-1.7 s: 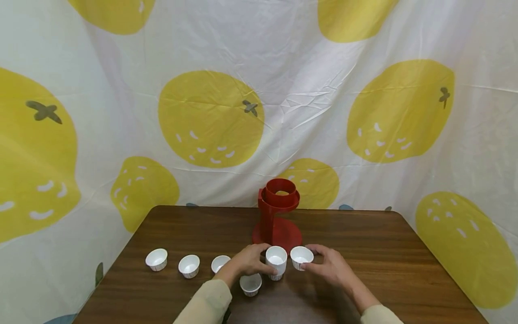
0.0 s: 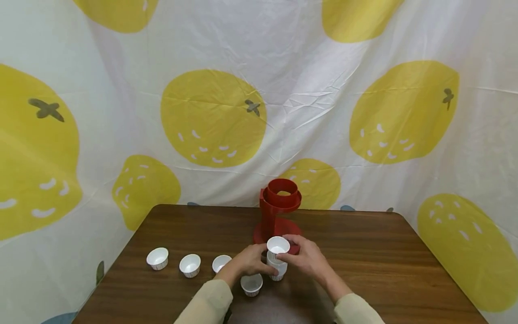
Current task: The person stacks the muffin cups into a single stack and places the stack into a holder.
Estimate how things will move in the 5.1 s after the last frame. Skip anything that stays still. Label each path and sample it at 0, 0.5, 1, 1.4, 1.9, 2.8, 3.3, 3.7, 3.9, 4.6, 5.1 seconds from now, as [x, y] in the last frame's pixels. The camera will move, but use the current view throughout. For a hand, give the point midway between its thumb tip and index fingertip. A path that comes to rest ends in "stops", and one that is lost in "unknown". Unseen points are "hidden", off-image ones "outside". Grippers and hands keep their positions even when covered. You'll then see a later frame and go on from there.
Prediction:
left hand: [280, 256] [278, 258] [275, 255] [265, 245] [245, 233] [197, 228] [170, 231] [164, 243] [164, 247] stops
right hand: [281, 241] [279, 248] [279, 251] stops

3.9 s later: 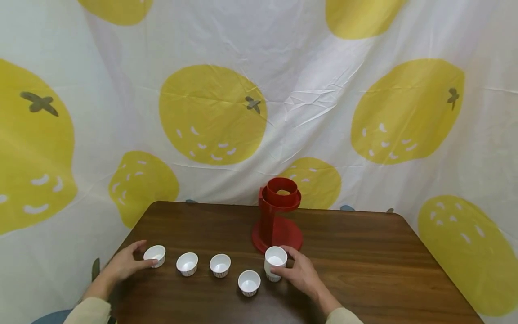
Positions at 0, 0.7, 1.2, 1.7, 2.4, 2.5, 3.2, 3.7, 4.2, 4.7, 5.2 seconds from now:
white paper muffin cup: [155, 257] [155, 257] [153, 255] [157, 245] [180, 231] [184, 230] [209, 227] [225, 228] [242, 232] [257, 235] [270, 242]
left hand: [161, 245] [163, 251] [162, 248] [166, 240] [187, 227] [191, 226] [215, 223] [230, 226] [246, 227] [260, 231] [272, 237]

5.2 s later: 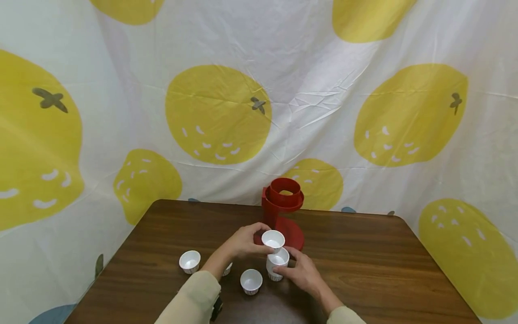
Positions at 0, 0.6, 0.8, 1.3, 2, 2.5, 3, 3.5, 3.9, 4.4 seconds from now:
white paper muffin cup: [273, 241] [278, 250] [278, 252] [278, 256] stops
left hand: [275, 237] [280, 245] [280, 246] [280, 252] [269, 244] [249, 232] [223, 227] [197, 236] [194, 249] [196, 256]

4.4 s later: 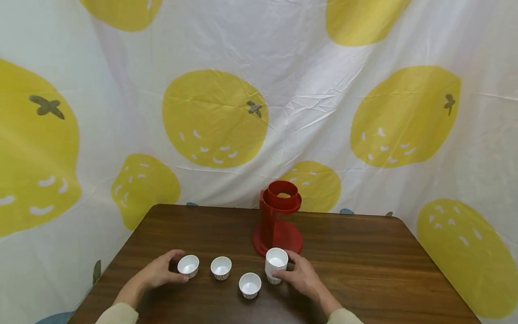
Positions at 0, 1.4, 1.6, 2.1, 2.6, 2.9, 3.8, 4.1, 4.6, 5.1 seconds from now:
white paper muffin cup: [189, 266] [189, 266] [188, 266] [190, 258] [196, 250] [202, 247] [222, 239] [230, 238] [245, 237] [258, 237]
left hand: [194, 260] [196, 261] [197, 259] [198, 252] [204, 246] [209, 242] [228, 235] [235, 234] [249, 233] [261, 233]

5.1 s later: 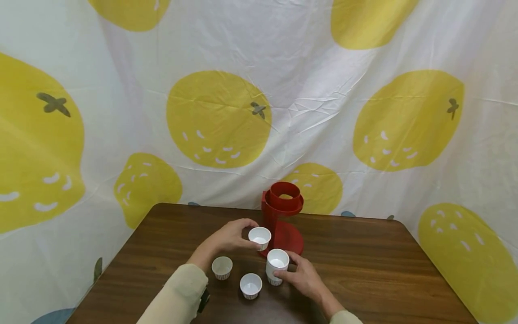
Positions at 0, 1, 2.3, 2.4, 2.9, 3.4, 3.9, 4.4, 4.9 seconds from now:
white paper muffin cup: [260, 238] [275, 245] [278, 259] stops
left hand: [262, 234] [277, 242] [278, 256] [278, 256] [270, 252] [261, 247] [253, 244] [242, 243] [232, 246]

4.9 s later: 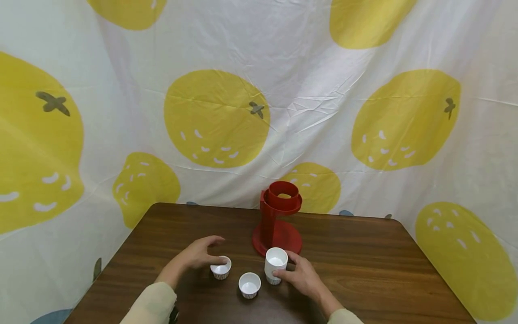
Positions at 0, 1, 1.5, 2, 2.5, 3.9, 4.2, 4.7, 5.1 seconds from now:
white paper muffin cup: [220, 267] [220, 267] [221, 268] [221, 267] [221, 266] [231, 245] [234, 241] [241, 238] [246, 236]
left hand: [231, 245] [226, 259] [226, 261] [225, 261] [225, 260] [234, 240] [238, 237] [245, 234] [250, 232]

